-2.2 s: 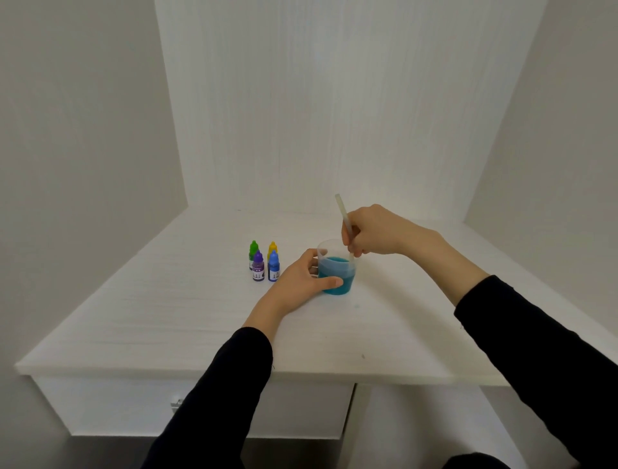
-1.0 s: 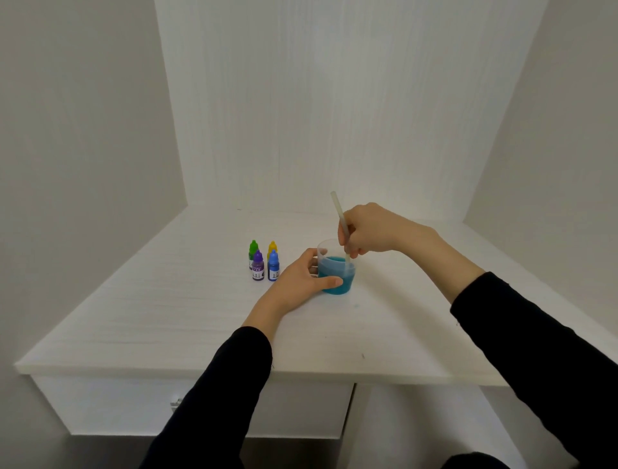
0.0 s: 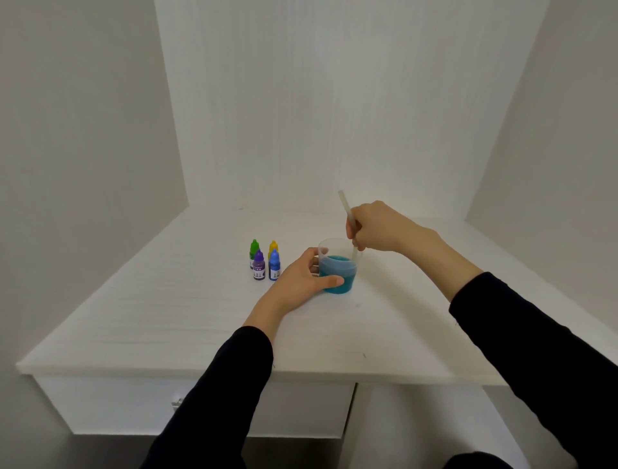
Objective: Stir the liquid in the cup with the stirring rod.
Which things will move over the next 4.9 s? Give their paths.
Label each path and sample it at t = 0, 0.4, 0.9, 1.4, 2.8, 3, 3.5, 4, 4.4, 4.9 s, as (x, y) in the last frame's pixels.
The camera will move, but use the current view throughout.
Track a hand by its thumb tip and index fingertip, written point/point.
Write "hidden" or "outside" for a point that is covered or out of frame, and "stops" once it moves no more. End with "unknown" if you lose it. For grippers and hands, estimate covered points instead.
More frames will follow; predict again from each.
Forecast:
translucent plastic stirring rod: (353, 228) (333, 230) (343, 226) (341, 229) (360, 215) (359, 221) (345, 227) (344, 225) (351, 228) (328, 225)
left hand: (341, 277)/(328, 249) (342, 277)/(328, 250) (342, 277)/(328, 250) (342, 278)/(328, 250) (345, 280)/(330, 252) (345, 280)/(329, 248) (321, 273)/(322, 239) (316, 272)/(322, 242) stops
right hand: (360, 236)/(352, 239) (339, 246)/(329, 242) (348, 229)/(339, 230) (343, 244)/(338, 241) (360, 215)/(356, 214) (359, 222)/(355, 223) (341, 235)/(341, 237) (344, 224)/(339, 225) (354, 234)/(347, 235) (328, 226)/(323, 226)

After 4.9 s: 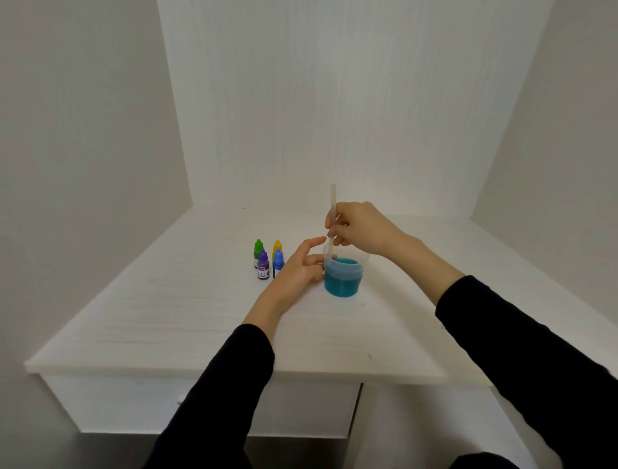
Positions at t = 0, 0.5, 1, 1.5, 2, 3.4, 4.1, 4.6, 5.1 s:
translucent plastic stirring rod: (332, 224) (357, 229) (327, 229) (360, 230) (329, 230) (334, 228) (337, 230) (355, 227) (370, 227)
right hand: (332, 225)/(327, 226) (361, 231)/(354, 234) (329, 231)/(322, 233) (360, 228)/(354, 231) (331, 235)/(325, 238) (336, 224)/(330, 227) (339, 239)/(334, 240) (356, 224)/(351, 226) (367, 215)/(362, 227)

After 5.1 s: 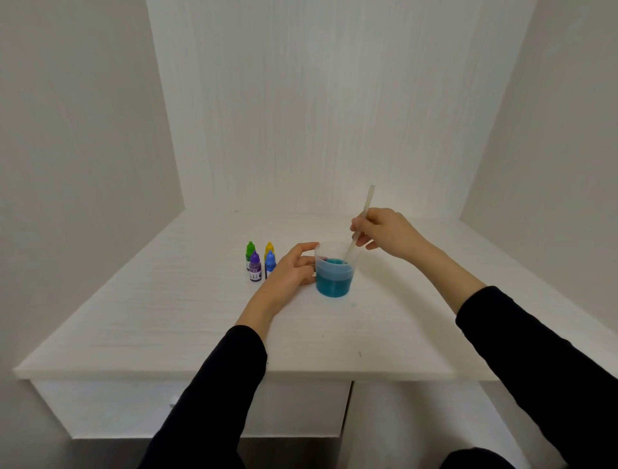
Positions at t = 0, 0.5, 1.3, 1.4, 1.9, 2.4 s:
translucent plastic stirring rod: (359, 228) (366, 232) (365, 237) (362, 238) (363, 241) (364, 243)
right hand: (356, 217)/(352, 229) (360, 229)/(356, 226) (358, 236)/(356, 238) (357, 236)/(357, 240) (360, 228)/(356, 245) (365, 231)/(362, 252)

